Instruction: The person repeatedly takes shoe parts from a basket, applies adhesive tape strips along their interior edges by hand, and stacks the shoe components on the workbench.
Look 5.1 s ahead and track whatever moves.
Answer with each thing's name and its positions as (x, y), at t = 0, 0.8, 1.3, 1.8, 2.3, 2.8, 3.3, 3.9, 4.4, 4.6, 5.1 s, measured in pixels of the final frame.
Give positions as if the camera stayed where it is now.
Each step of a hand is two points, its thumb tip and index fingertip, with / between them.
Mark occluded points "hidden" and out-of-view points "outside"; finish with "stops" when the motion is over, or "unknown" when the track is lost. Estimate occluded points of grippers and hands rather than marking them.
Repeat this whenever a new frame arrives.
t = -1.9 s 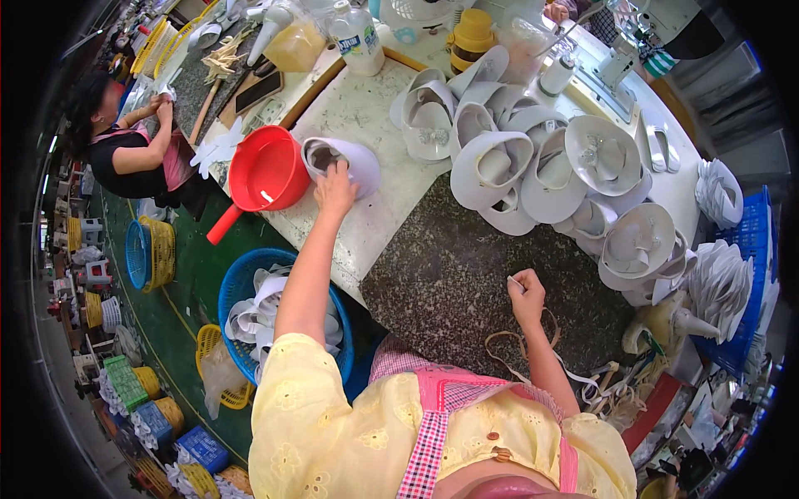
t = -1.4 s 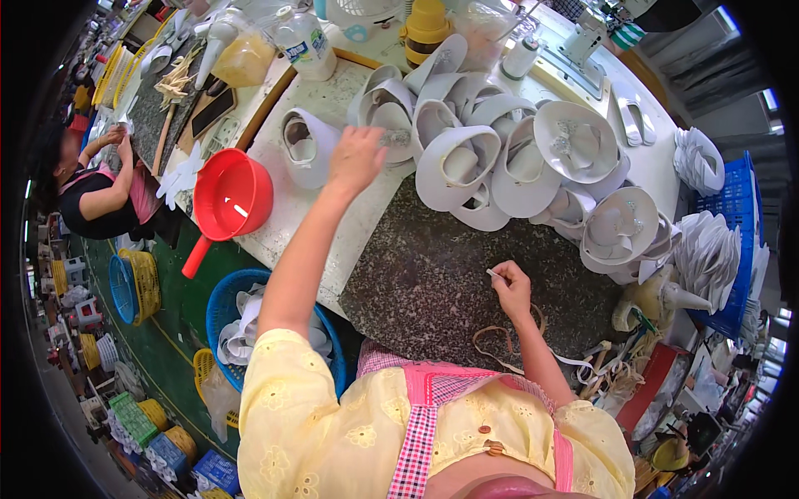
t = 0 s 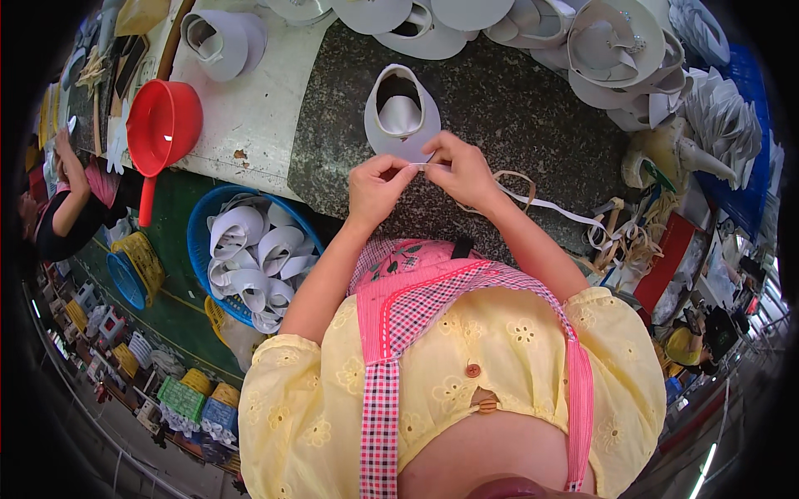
white shoe upper: (402, 115) (402, 113) (403, 113) (357, 84) (217, 51) stops
white shoe upper: (371, 12) (371, 12) (371, 12) (371, 12) (371, 12) (371, 12) (371, 12) (371, 12) (371, 12) (371, 12) outside
white adhesive tape strip with tan backing: (531, 201) (523, 178) (523, 177) (534, 185) (523, 165) (540, 189) (544, 185) (549, 193) (555, 190) (551, 197) (558, 180)
left hand: (411, 167)/(407, 167) (398, 145)/(390, 147) (389, 137)/(381, 126) (352, 116)/(349, 116) (308, 73)/(301, 54) (419, 138)/(421, 126) (414, 172)/(425, 158) (393, 157)/(399, 144) (426, 171)/(437, 156) (422, 157)/(425, 139) (379, 27)/(366, 12)
right hand: (430, 166)/(429, 157) (423, 138)/(428, 134) (415, 140)/(425, 131) (458, 114)/(467, 117) (423, 114)/(432, 120) (441, 128)/(425, 141) (446, 158)/(439, 154) (506, 164)/(504, 171) (445, 196)/(451, 114) (437, 170)/(439, 129) (471, 101)/(473, 104)

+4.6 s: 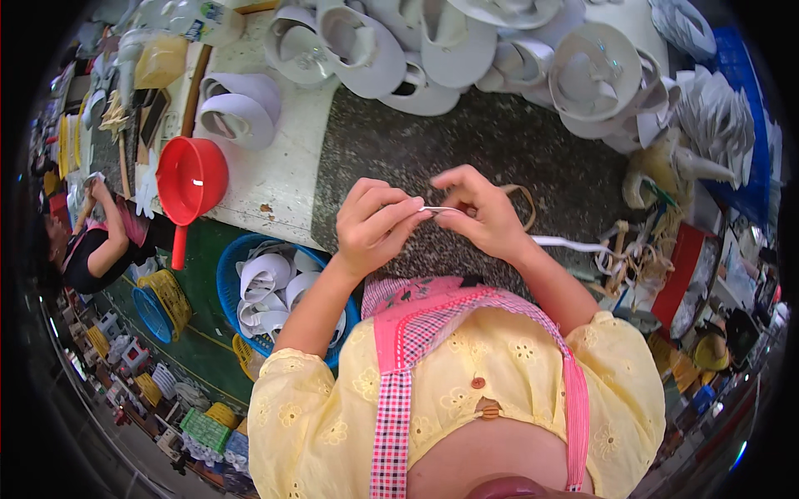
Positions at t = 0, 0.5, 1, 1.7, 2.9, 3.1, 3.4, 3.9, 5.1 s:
white shoe upper: (362, 52) (358, 57) (408, 169) (407, 171) (408, 166) (397, 163) (181, 115) (237, 107) (224, 107)
white adhesive tape strip with tan backing: (539, 240) (549, 220) (527, 235) (527, 229) (525, 231) (514, 228) (530, 225) (532, 224) (539, 233)
left hand: (423, 215)/(422, 201) (378, 92)/(364, 78) (409, 217)/(402, 200) (413, 199)/(404, 203) (413, 188)/(408, 184) (402, 190)/(397, 191) (213, 131)/(207, 130) (246, 85)/(220, 89) (279, 42)/(268, 23)
right hand: (437, 225)/(436, 187) (465, 155)/(468, 157) (431, 210)/(437, 204) (425, 193)/(430, 185) (422, 187)/(431, 179) (425, 180)/(436, 177) (445, 163)/(457, 163) (440, 170)/(447, 170) (451, 188)/(453, 184)

